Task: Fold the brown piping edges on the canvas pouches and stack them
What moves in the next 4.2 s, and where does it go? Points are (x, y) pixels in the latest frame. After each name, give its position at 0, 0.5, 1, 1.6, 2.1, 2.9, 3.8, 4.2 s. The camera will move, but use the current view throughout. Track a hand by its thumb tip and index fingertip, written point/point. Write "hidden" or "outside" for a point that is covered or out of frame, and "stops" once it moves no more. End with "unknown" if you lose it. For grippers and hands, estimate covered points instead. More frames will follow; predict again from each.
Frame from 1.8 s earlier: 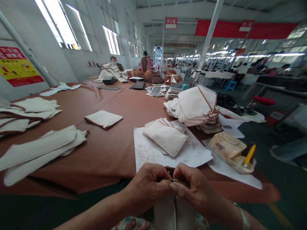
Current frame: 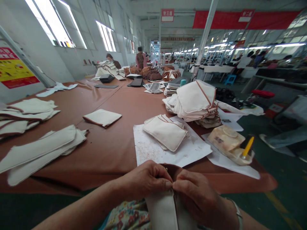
cream canvas pouch with brown piping: (170, 208) (173, 204) (172, 202) (175, 201) (177, 206) stops
left hand: (174, 188)/(174, 193) (169, 187)/(171, 190) (168, 183)/(170, 190) (162, 181)/(164, 179) (168, 183)/(167, 189) (166, 180)/(168, 183) (173, 182)/(170, 188) (175, 182)/(174, 189)
right hand: (182, 191)/(174, 196) (178, 181)/(182, 192) (177, 181)/(178, 187) (179, 180)/(183, 187) (181, 186)/(175, 190) (184, 180)/(178, 184) (184, 183)/(181, 188) (183, 185)/(188, 193)

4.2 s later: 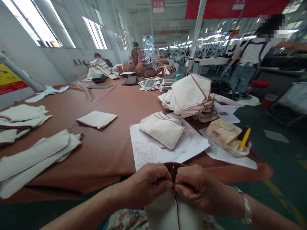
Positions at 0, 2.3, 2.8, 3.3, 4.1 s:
cream canvas pouch with brown piping: (174, 207) (191, 84) stops
cream canvas pouch with brown piping: (162, 130) (156, 126) (125, 128) (120, 183) (141, 226)
right hand: (180, 187)/(184, 195) (173, 122)/(172, 122) (147, 149)/(149, 145) (142, 174)/(144, 169) (154, 188)/(157, 198)

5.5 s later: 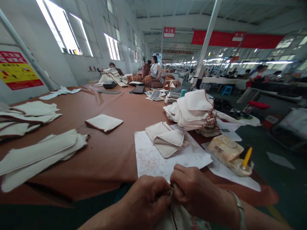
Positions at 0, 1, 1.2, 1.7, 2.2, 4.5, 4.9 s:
cream canvas pouch with brown piping: (177, 216) (169, 211) (172, 210) (176, 210) (165, 204) (156, 213) (168, 209)
left hand: (170, 200)/(166, 211) (171, 191)/(170, 202) (170, 189)/(168, 203) (175, 214)/(162, 213) (170, 186)/(168, 196) (167, 187)/(159, 200) (170, 191)/(166, 202)
right hand: (180, 186)/(177, 192) (173, 197)/(166, 194) (174, 191)/(169, 197) (173, 187)/(181, 196) (182, 193)/(175, 180) (170, 201)/(164, 198) (173, 172)/(172, 187)

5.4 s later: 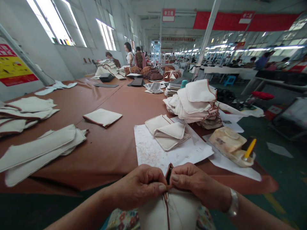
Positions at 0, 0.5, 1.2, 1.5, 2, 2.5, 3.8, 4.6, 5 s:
cream canvas pouch with brown piping: (169, 208) (165, 209) (162, 211) (162, 206) (162, 210) (161, 206) (167, 211) (169, 210) (158, 209)
left hand: (171, 188)/(164, 197) (166, 185)/(167, 189) (168, 189)/(165, 197) (165, 188)/(160, 194) (166, 191)/(160, 198) (167, 190)/(162, 197) (163, 194)/(157, 200) (159, 188)/(146, 195) (131, 195)/(125, 192)
right hand: (171, 179)/(178, 192) (179, 189)/(171, 189) (176, 188)/(172, 196) (184, 181)/(180, 189) (173, 188)/(169, 195) (173, 189)/(172, 199) (168, 186)/(174, 195) (186, 175)/(180, 179) (183, 185)/(194, 190)

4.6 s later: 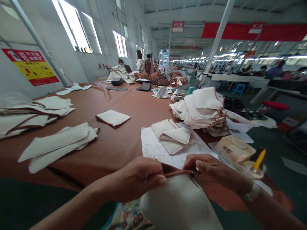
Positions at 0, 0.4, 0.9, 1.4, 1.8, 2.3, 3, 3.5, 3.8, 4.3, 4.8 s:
cream canvas pouch with brown piping: (177, 201) (166, 201) (160, 208) (173, 203) (175, 199) (178, 198) (177, 202) (173, 203) (180, 203) (180, 205) (182, 205)
left hand: (168, 180)/(155, 186) (143, 185)/(137, 183) (171, 191)/(166, 187) (177, 195)/(173, 186) (175, 183)/(174, 185) (178, 179)/(173, 182) (176, 184)/(178, 188) (183, 183)/(174, 190) (180, 182)/(175, 192) (184, 179)/(176, 190) (187, 184)/(177, 190)
right hand: (192, 172)/(187, 177) (189, 182)/(200, 188) (170, 195)/(178, 192) (178, 181)/(181, 187) (178, 176)/(179, 185) (176, 177)/(181, 184) (181, 181)/(180, 185) (185, 191)/(181, 193) (185, 177)/(186, 188) (183, 194)/(188, 196) (187, 184)/(191, 192)

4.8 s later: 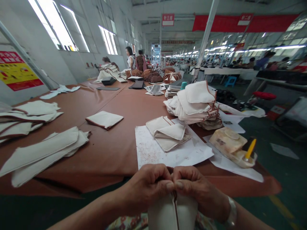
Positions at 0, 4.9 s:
cream canvas pouch with brown piping: (173, 209) (208, 88)
cream canvas pouch with brown piping: (170, 132) (167, 175)
left hand: (177, 185)/(168, 192) (164, 177)/(160, 180)
right hand: (177, 187)/(182, 193) (172, 169)/(167, 170)

